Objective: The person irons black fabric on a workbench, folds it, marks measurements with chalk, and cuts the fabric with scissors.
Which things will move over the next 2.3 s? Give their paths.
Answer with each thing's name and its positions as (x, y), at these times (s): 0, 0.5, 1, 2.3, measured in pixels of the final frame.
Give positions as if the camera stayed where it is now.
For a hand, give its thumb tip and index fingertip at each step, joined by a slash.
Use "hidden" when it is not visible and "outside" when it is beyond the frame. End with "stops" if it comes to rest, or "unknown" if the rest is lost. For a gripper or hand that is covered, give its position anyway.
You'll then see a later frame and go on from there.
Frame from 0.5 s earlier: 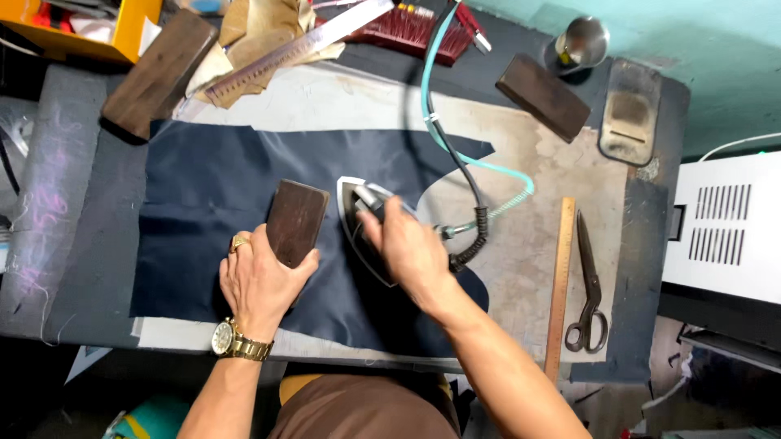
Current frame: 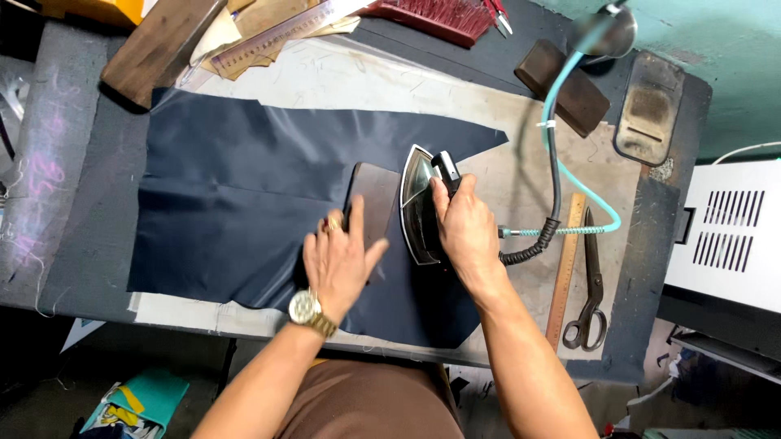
steam iron: (430, 205) (607, 199) (654, 138) (641, 136)
dark wooden pressing block: (371, 207) (440, 192) (520, 203) (536, 203)
large tailor scissors: (592, 289) (592, 289) (592, 289) (522, 325)
left hand: (384, 245)/(355, 201) (442, 233)/(423, 194) (522, 237)/(500, 201) (440, 257)/(425, 239)
right hand: (433, 183)/(457, 195) (620, 156)/(623, 182) (677, 106)/(665, 133) (519, 348)/(508, 338)

